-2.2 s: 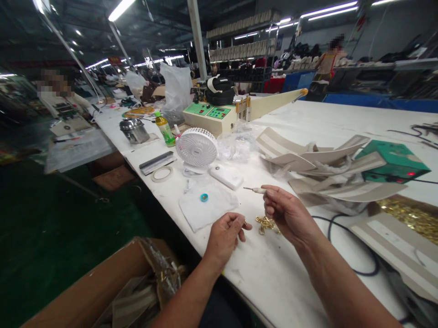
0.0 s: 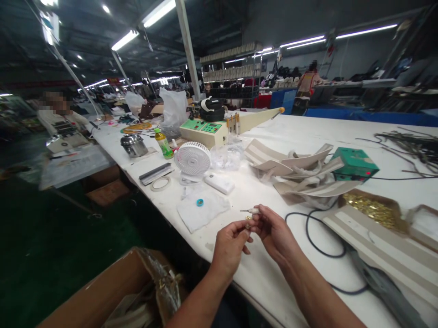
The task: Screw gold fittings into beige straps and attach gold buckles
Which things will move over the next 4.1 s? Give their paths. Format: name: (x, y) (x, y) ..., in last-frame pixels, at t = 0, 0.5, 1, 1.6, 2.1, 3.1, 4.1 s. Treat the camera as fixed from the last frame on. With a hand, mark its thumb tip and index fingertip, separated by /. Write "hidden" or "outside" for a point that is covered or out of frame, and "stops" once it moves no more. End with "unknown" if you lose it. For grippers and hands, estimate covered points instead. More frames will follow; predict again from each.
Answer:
small white-handled screwdriver: (253, 210) (266, 212) (256, 218) (253, 220) (267, 213) (271, 212) (252, 230)
gold swivel clasp: (248, 223) (247, 225) (242, 228) (242, 228) (226, 225) (225, 230) (225, 230)
gold swivel clasp: hidden hidden hidden hidden hidden (248, 237) (239, 246)
left hand: (251, 231)/(252, 223) (249, 228)/(249, 224) (245, 230)/(245, 227) (244, 230)/(245, 228) (224, 226)/(227, 222) (250, 238)/(249, 234) (245, 245)/(237, 243)
right hand: (259, 205)/(255, 209) (264, 209)/(263, 210) (255, 214)/(255, 217) (251, 217)/(252, 219) (266, 208)/(267, 214) (273, 204)/(271, 212) (246, 227)/(249, 231)

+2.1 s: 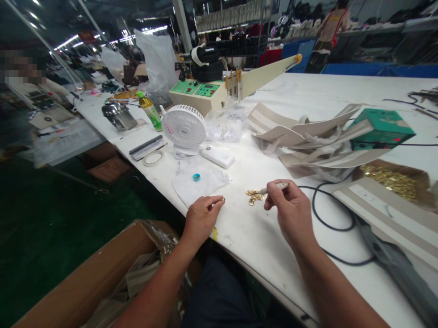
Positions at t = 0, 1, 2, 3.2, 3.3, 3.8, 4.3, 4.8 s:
small white-handled screwdriver: (270, 189) (275, 187) (251, 206) (286, 181) (285, 181) (277, 184) (259, 198) (258, 200)
gold swivel clasp: hidden (246, 212) (237, 220) (239, 224) stops
gold swivel clasp: hidden hidden hidden hidden hidden (252, 192) (239, 204) (239, 205)
left hand: (221, 202)/(224, 198) (249, 213)/(247, 209) (243, 220)/(235, 219) (253, 192)/(253, 192) (253, 192)/(252, 192) (251, 194)/(251, 192) (242, 206)/(241, 200) (244, 207)/(241, 204)
right hand: (270, 182)/(269, 189) (278, 178)/(275, 187) (244, 204)/(247, 207) (292, 172)/(285, 181) (290, 172)/(284, 182) (281, 175)/(276, 183) (260, 192)/(259, 196) (256, 196)/(257, 198)

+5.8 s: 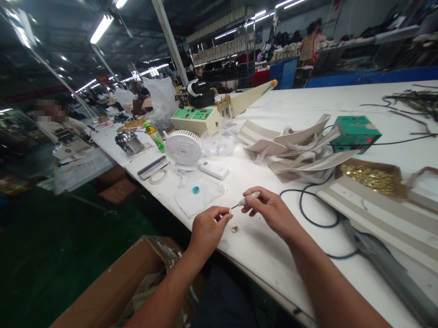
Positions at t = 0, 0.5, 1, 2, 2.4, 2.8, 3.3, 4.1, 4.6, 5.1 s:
small white-handled screwdriver: (244, 200) (266, 183) (264, 184) (251, 197) (252, 197) (245, 201) (254, 195) (275, 180) (217, 198) (198, 194)
gold swivel clasp: (229, 211) hidden hidden (239, 216) stops
gold swivel clasp: hidden hidden (249, 197) (237, 205) (238, 205) (234, 209) (233, 221) (233, 233) stops
gold swivel clasp: hidden hidden hidden hidden hidden hidden hidden (251, 195) (208, 217) hidden
left hand: (230, 215)/(232, 213) (243, 209)/(247, 204) (247, 199)/(249, 200) (234, 207)/(236, 208) (234, 206)/(236, 207) (232, 209)/(234, 210) (234, 216)/(236, 217) (252, 198)/(251, 197) (204, 219)/(209, 218) (166, 290)/(173, 275)
right hand: (247, 197)/(245, 196) (268, 178)/(266, 182) (264, 179)/(263, 183) (248, 193)/(249, 196) (249, 192)/(250, 196) (243, 202)/(240, 202) (253, 187)/(257, 198) (280, 172)/(275, 180) (215, 198)/(222, 196) (195, 195)/(196, 195)

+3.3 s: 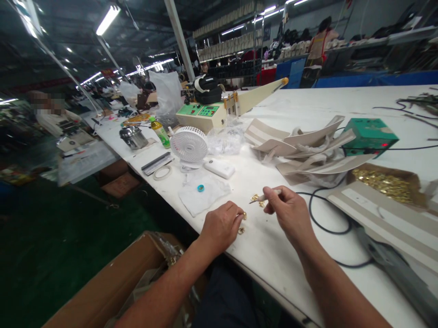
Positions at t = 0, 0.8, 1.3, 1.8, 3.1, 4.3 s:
small white-handled screwdriver: (265, 197) (288, 182) (225, 198) (203, 192) (226, 201) (259, 223)
gold swivel clasp: (239, 221) (239, 234) (239, 234) (239, 234) (239, 234) hidden
gold swivel clasp: hidden (258, 196) (214, 216) hidden (218, 294) (242, 229)
left hand: (241, 217)/(243, 218) (259, 199)/(257, 198) (210, 219)/(215, 217) (171, 290)/(178, 274) (213, 284)/(221, 281) (242, 230)/(232, 211)
right hand: (264, 188)/(266, 200) (294, 174)/(287, 182) (223, 197)/(229, 195) (200, 193)/(201, 193) (227, 202)/(232, 198) (257, 218)/(258, 224)

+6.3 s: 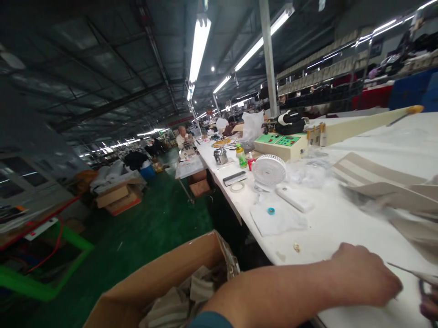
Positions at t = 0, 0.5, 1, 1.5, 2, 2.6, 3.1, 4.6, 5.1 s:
small white-handled screwdriver: hidden hidden (358, 266) (356, 264) (359, 264) (359, 265) (352, 268) (401, 258) (350, 231)
gold swivel clasp: hidden hidden (318, 268) (324, 260) (325, 257) (326, 257) (323, 256) hidden hidden
gold swivel clasp: hidden hidden hidden hidden hidden hidden hidden (353, 241) (307, 226)
left hand: (384, 287)/(384, 292) (333, 273)/(342, 269) (329, 269)/(319, 265) (326, 253)/(312, 246) (327, 253)/(311, 247) (327, 253)/(312, 247) (323, 254)/(308, 250) (351, 238)/(356, 243) (309, 225)/(307, 226)

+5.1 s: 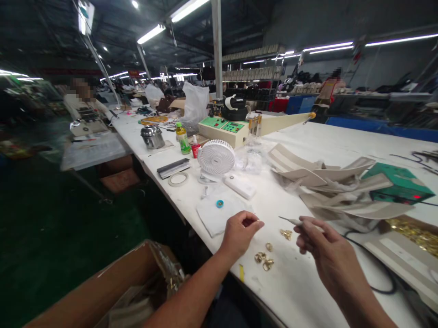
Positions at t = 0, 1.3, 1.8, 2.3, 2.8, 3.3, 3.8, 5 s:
small white-handled screwdriver: (298, 223) (239, 201) (278, 229) (274, 232) (278, 232) (320, 218) (319, 216) (286, 229)
gold swivel clasp: (260, 222) (236, 224) (251, 231) (253, 233) (258, 240) hidden hidden hidden
gold swivel clasp: hidden hidden hidden hidden hidden (292, 231) (288, 225) (264, 227)
left hand: (262, 221)/(260, 223) (237, 224)/(238, 221) (254, 234)/(250, 232) (256, 235)/(253, 234) (258, 241)/(259, 240) (273, 238)/(274, 230) (289, 228)/(289, 227) (265, 230)/(261, 227)
right hand: (303, 223)/(300, 220) (236, 199)/(237, 200) (279, 228)/(275, 227) (276, 229)/(272, 232) (276, 225)/(276, 236) (324, 211)/(317, 214) (323, 210)/(316, 214) (286, 225)/(282, 228)

